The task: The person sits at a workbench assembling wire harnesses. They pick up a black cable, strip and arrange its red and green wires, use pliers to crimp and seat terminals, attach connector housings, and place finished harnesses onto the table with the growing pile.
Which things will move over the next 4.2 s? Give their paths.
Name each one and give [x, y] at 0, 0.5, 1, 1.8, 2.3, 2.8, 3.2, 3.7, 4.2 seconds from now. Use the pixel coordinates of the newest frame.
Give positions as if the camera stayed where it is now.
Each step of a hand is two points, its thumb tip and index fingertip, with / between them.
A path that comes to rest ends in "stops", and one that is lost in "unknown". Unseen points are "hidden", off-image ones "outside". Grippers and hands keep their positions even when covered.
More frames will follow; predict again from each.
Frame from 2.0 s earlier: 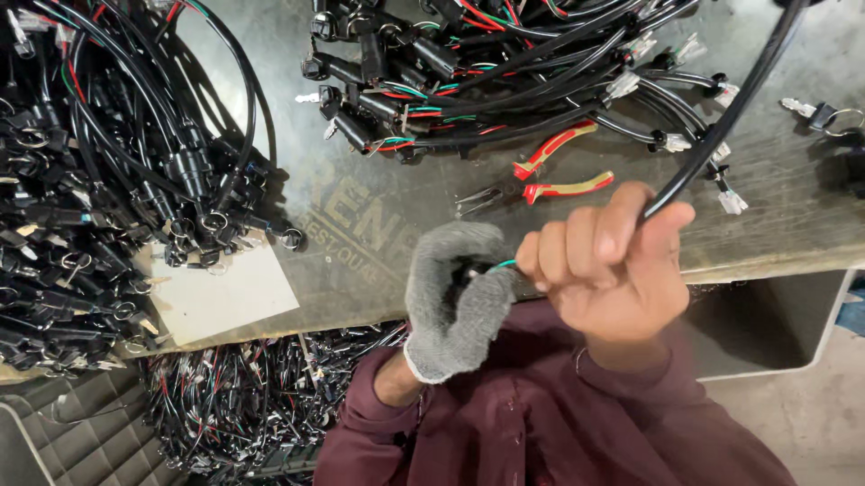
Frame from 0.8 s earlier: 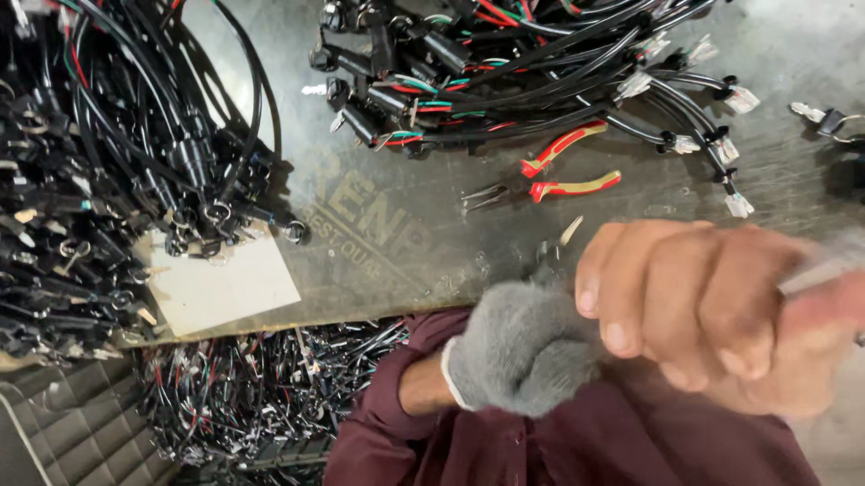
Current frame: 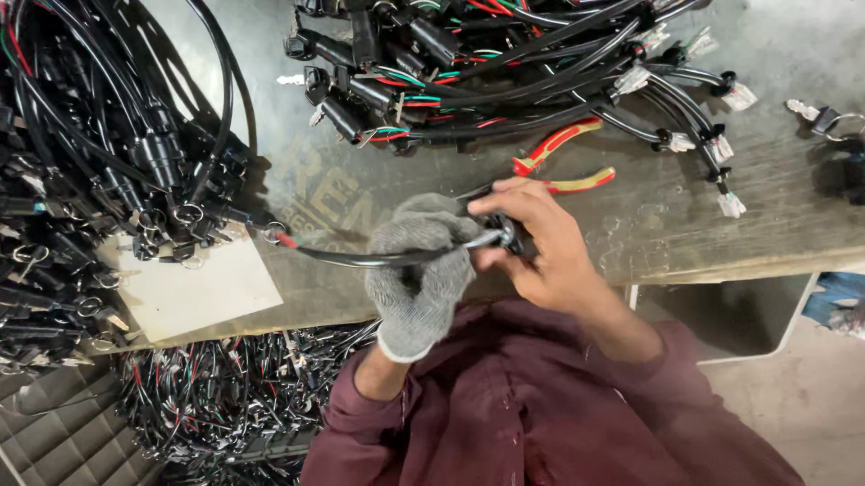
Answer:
red and yellow pliers: [543, 166] [543, 166] [543, 166] [543, 166] [543, 166] [565, 168] [510, 243] [505, 239] [515, 246]
black key switch wire harness: [426, 255] [358, 248] [381, 206] [399, 327] [422, 154] [443, 145] [512, 156] [484, 152] [530, 153]
left hand: [460, 255]/[433, 237] [491, 258]/[451, 205] [475, 255]/[473, 232] [482, 347]/[490, 306] [484, 245]/[482, 192] [466, 256]/[465, 224] [508, 296]/[458, 215] [489, 267]/[459, 221] [459, 273]/[442, 224]
right hand: [474, 258]/[483, 202] [521, 250]/[500, 220] [500, 240]/[487, 226] [500, 320]/[468, 303] [497, 245]/[515, 190] [554, 202]/[552, 164] [509, 236]/[499, 217] [507, 241]/[503, 211] [519, 255]/[528, 230]

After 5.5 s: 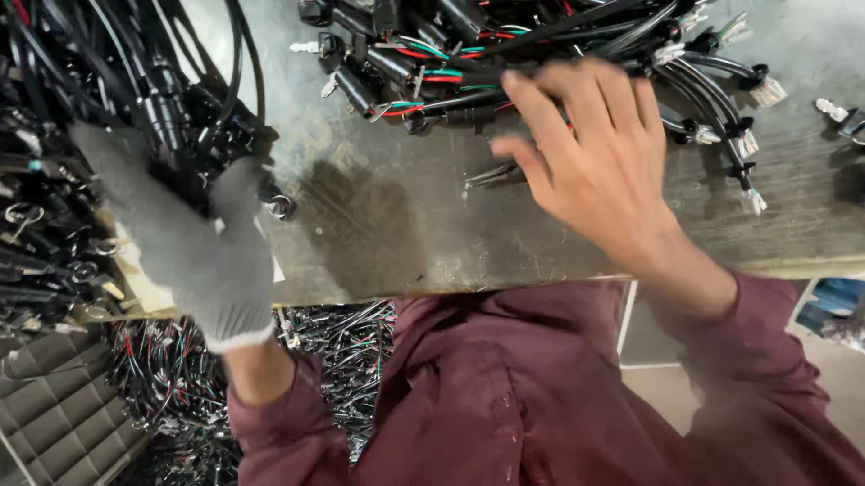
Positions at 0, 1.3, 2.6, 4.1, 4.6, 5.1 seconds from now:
black key switch wire harness: hidden [458, 324] [635, 215] [365, 216] [378, 255] [319, 254]
left hand: [241, 170]/[92, 126] [486, 234]/[497, 192] [523, 316]/[547, 299] [486, 248]/[469, 183] [485, 282]/[490, 234] [462, 271]/[469, 246]
right hand: [499, 151]/[518, 84] [472, 342]/[464, 312] outside/[777, 117] [508, 226]/[489, 221] [478, 271]/[484, 261] [467, 260]/[462, 230]

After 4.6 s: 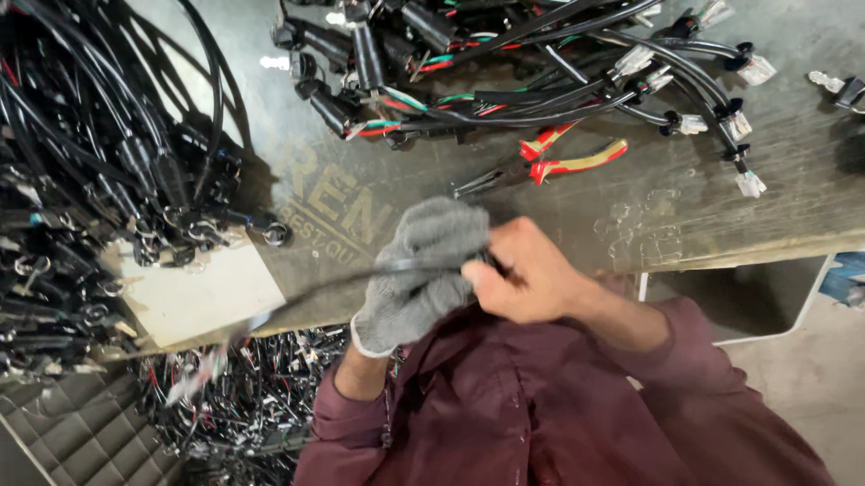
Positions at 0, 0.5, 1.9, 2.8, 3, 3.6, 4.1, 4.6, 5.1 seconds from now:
red and yellow pliers: [543, 161] [543, 161] [497, 234] [513, 245] [512, 248] [493, 243] [484, 204] [503, 180] [503, 180]
black key switch wire harness: [372, 273] [313, 277] [494, 147] [551, 159] [581, 171] [576, 185] [515, 121] hidden hidden
left hand: [479, 292]/[479, 244] [455, 283]/[461, 256] [469, 308]/[457, 248] [465, 279]/[432, 227] [460, 284]/[436, 229] [496, 333]/[489, 242] [445, 243]/[392, 180] [339, 185]/[283, 131] [460, 274]/[441, 232]
right hand: [474, 278]/[480, 267] [462, 268]/[455, 238] [489, 223]/[495, 208] [518, 251]/[523, 222] [517, 246]/[522, 221] [456, 261]/[487, 236] [501, 207]/[499, 173] [467, 89]/[480, 32] [534, 145]/[567, 118]

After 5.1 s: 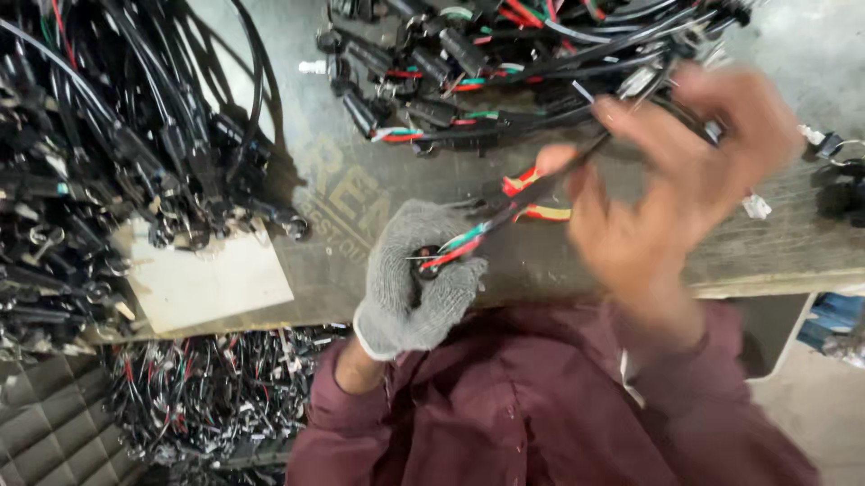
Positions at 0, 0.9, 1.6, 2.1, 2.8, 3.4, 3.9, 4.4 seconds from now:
black key switch wire harness: [541, 186] [481, 332] [625, 371] [442, 200] [388, 285] [364, 233] [400, 302] [416, 166]
left hand: [479, 276]/[466, 235] [411, 252]/[435, 241] [588, 383]/[599, 390] [437, 237]/[453, 194] [471, 283]/[444, 252] [489, 266]/[468, 218] [483, 338]/[493, 298] [470, 258]/[474, 222]
right hand: [561, 162]/[597, 138] [483, 344]/[489, 327] [778, 379]/[758, 402] [481, 218]/[468, 156] [495, 267]/[485, 229] [505, 261]/[486, 250] [494, 317]/[465, 309] [474, 272]/[492, 213]

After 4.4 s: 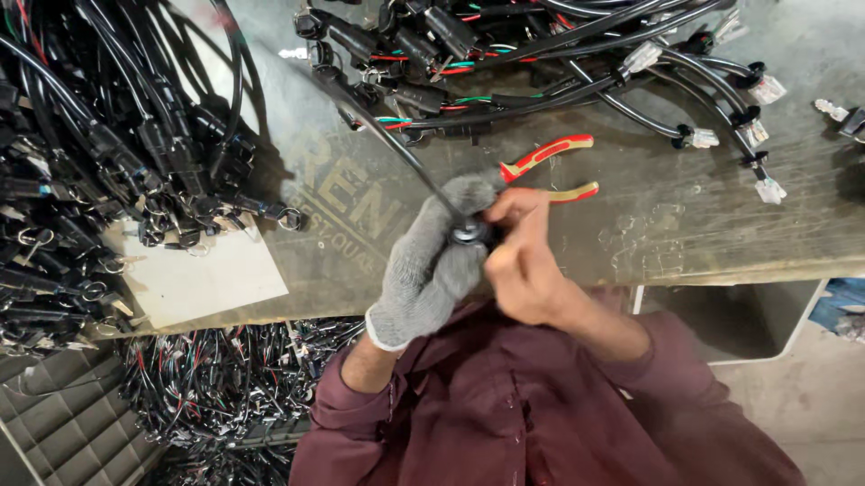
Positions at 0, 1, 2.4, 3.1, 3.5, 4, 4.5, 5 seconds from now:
black key switch wire harness: [406, 155] [530, 150] [568, 196] [562, 193] [563, 194] [571, 202] [566, 201] [500, 160]
left hand: [464, 251]/[468, 213] [495, 275]/[448, 193] [478, 260]/[478, 203] [467, 261]/[470, 210] [478, 272]/[468, 216] [475, 284]/[466, 227] [461, 280]/[459, 240] [415, 259]/[428, 240]
right hand: [469, 265]/[488, 201] [521, 211]/[528, 149] [525, 225]/[515, 231] [497, 237]/[488, 212] [492, 235]/[481, 224] [483, 254]/[475, 237] [484, 261]/[466, 252] [509, 221]/[538, 147]

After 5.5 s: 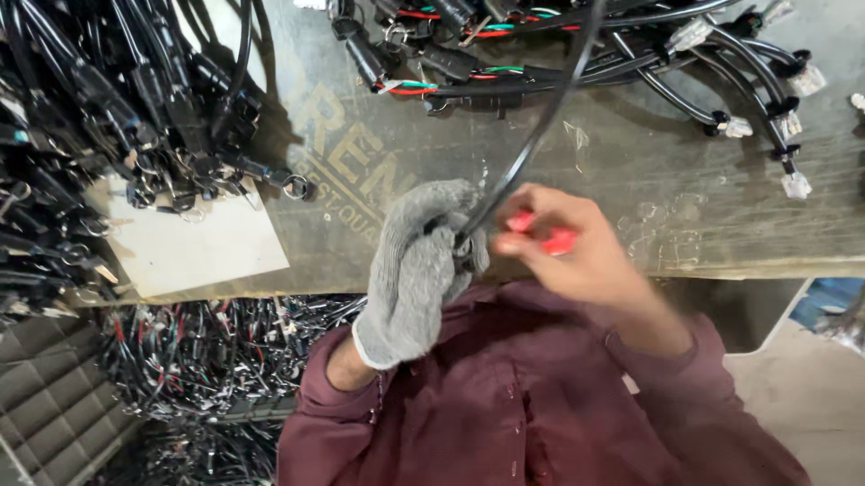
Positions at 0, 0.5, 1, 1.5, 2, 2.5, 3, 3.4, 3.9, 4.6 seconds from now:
red and yellow pliers: [535, 234] [511, 228] [506, 230] [521, 241] [508, 227] [510, 192] [548, 164] stops
black key switch wire harness: [538, 132] [569, 174] [515, 140] [566, 142] [595, 208] [425, 148] hidden hidden hidden hidden
black key switch wire harness: hidden hidden hidden hidden hidden hidden hidden [560, 141] [486, 314] [633, 342]
left hand: [432, 267]/[442, 240] [467, 306]/[461, 234] [494, 269]/[445, 204] [466, 269]/[462, 223] [504, 307]/[499, 217] [418, 225]/[364, 186] [405, 142]/[404, 54] [483, 258]/[477, 241] [478, 249]/[517, 215] [573, 367]/[592, 329]
right hand: [514, 235]/[504, 202] [464, 213]/[509, 197] [492, 242]/[504, 196] [511, 250]/[526, 217] [466, 232]/[504, 214] [483, 202]/[528, 162] [499, 116]/[495, 88] [561, 150]/[551, 122] [478, 328]/[461, 290] outside/[820, 391]

